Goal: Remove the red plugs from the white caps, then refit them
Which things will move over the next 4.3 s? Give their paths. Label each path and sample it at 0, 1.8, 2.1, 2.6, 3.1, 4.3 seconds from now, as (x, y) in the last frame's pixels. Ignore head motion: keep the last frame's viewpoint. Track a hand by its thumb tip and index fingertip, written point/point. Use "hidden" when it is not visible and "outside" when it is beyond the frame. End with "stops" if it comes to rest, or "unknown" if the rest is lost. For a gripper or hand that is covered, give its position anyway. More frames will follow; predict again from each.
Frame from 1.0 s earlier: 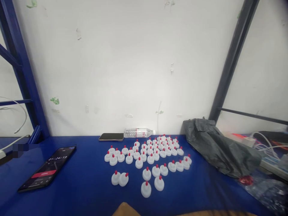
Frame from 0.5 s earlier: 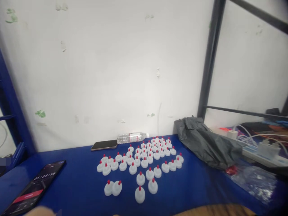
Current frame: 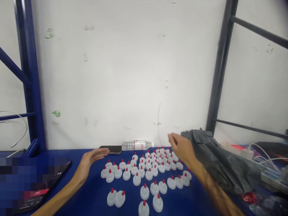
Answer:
white plastic nozzle cap: hidden (156, 150) (132, 184) (131, 187) (146, 155) hidden
small red plug: hidden (153, 148) (126, 184) hidden hidden (97, 167)
left hand: (97, 148)/(106, 150) (107, 155)/(107, 152) (123, 184)/(132, 175) (129, 187)/(129, 183) (106, 166)/(111, 169) (96, 168)/(100, 169)
right hand: (163, 141)/(164, 147) (153, 152)/(153, 146) (124, 203)/(127, 171) (127, 197)/(125, 174) (147, 158)/(145, 156) (169, 146)/(166, 153)

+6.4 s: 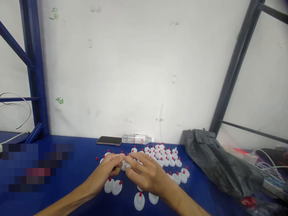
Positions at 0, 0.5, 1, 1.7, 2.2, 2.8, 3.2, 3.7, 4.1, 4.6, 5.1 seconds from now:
white plastic nozzle cap: (126, 164) (127, 168) (165, 140) hidden hidden hidden hidden hidden hidden hidden hidden
white plastic nozzle cap: hidden hidden hidden hidden hidden hidden (162, 141) (131, 172) (130, 168) (176, 140) (175, 148)
small red plug: hidden hidden hidden (94, 149) hidden hidden hidden (95, 160) stops
small red plug: hidden hidden hidden hidden hidden hidden (161, 135) (123, 169) (112, 162) (102, 155) (95, 151)
left hand: (126, 152)/(116, 166) (123, 169)/(123, 176) (102, 135)/(91, 145) (95, 150)/(98, 149) unknown
right hand: (131, 167)/(129, 174) (129, 177)/(127, 171) (161, 140)/(159, 137) (167, 144)/(169, 145) (167, 144)/(167, 145) (165, 144)/(162, 145) (161, 141)/(158, 139) (128, 176)/(124, 173) (127, 174)/(124, 173) (175, 138)/(171, 137) (171, 147)/(174, 149)

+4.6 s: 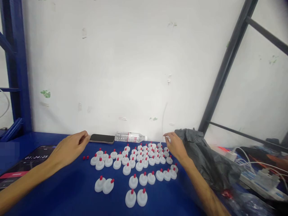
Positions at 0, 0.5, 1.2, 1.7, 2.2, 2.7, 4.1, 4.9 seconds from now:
white plastic nozzle cap: (168, 139) (167, 146) hidden hidden hidden hidden hidden hidden
white plastic nozzle cap: hidden hidden hidden hidden (154, 148) hidden (124, 167) (159, 144)
small red plug: (93, 154) (85, 149) (84, 153) hidden hidden hidden (85, 157) hidden
left hand: (90, 137)/(84, 145) (84, 149)/(88, 151) (82, 155)/(87, 156) (85, 154)/(87, 157) (88, 151)/(87, 155) (91, 144)/(92, 147) (114, 168)/(116, 172) (94, 141)/(96, 142)
right hand: (167, 137)/(164, 136) (163, 146)/(165, 147) (156, 143)/(152, 145) (153, 143)/(152, 152) (158, 147)/(152, 145) unknown

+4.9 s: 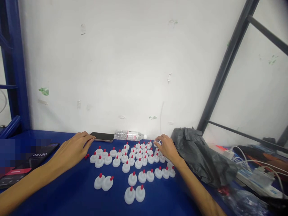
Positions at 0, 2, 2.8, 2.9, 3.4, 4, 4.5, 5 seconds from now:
white plastic nozzle cap: hidden (146, 147) (120, 166) (119, 164) (159, 143) hidden hidden hidden
white plastic nozzle cap: hidden hidden hidden hidden hidden hidden (165, 147) (156, 139)
small red plug: hidden (141, 146) hidden hidden hidden (82, 149) hidden hidden
left hand: (94, 139)/(96, 140) (91, 145)/(94, 147) (114, 163)/(108, 175) (114, 156)/(105, 168) (90, 137)/(88, 142) (81, 150)/(83, 152) (83, 151)/(85, 154) (92, 141)/(93, 144)
right hand: (156, 141)/(156, 142) (144, 145)/(140, 144) (119, 171)/(116, 174) (124, 165)/(119, 169) (157, 139)/(154, 137) (162, 138)/(159, 140) (164, 143)/(165, 144) (153, 140)/(153, 137)

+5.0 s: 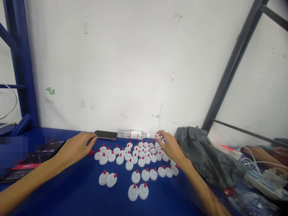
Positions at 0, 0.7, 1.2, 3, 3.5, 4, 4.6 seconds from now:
white plastic nozzle cap: (159, 137) (126, 167) (154, 139) hidden hidden hidden hidden
white plastic nozzle cap: hidden hidden hidden hidden (148, 146) (128, 169) (128, 166)
small red plug: (157, 136) hidden hidden (90, 147) hidden hidden hidden
left hand: (96, 139)/(97, 141) (120, 166)/(118, 171) (109, 148)/(103, 158) (91, 147)/(88, 152) (107, 147)/(108, 146) (114, 171)/(118, 174) (115, 167)/(111, 177)
right hand: (156, 138)/(156, 135) (118, 179)/(120, 158) (151, 139)/(149, 138) (170, 137)/(169, 139) (146, 147)/(147, 139) (121, 183)/(121, 162) (128, 167)/(128, 161)

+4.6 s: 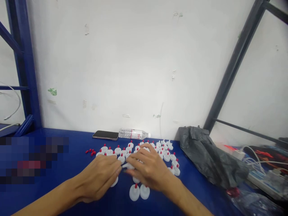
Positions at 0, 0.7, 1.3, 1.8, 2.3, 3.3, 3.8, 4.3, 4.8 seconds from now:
white plastic nozzle cap: (129, 166) (173, 148) hidden hidden hidden hidden hidden hidden hidden
white plastic nozzle cap: hidden hidden hidden (156, 140) (140, 152) (129, 167) (123, 157) (166, 138) (155, 142)
small red plug: hidden hidden hidden (155, 135) (135, 148) (121, 166) hidden hidden hidden
left hand: (116, 167)/(112, 177) (100, 143)/(102, 144) (100, 146)/(102, 148) (96, 159)/(93, 163) (108, 151)/(105, 155) (120, 171)/(120, 170) (125, 156)/(114, 165) (104, 138)/(100, 149) (107, 155)/(110, 158)
right hand: (129, 167)/(129, 161) (174, 145)/(175, 147) (153, 145)/(150, 145) (154, 140)/(153, 138) (139, 155)/(136, 152) (127, 173)/(125, 166) (126, 163)/(121, 155) (162, 136)/(161, 133) (154, 140)/(155, 141)

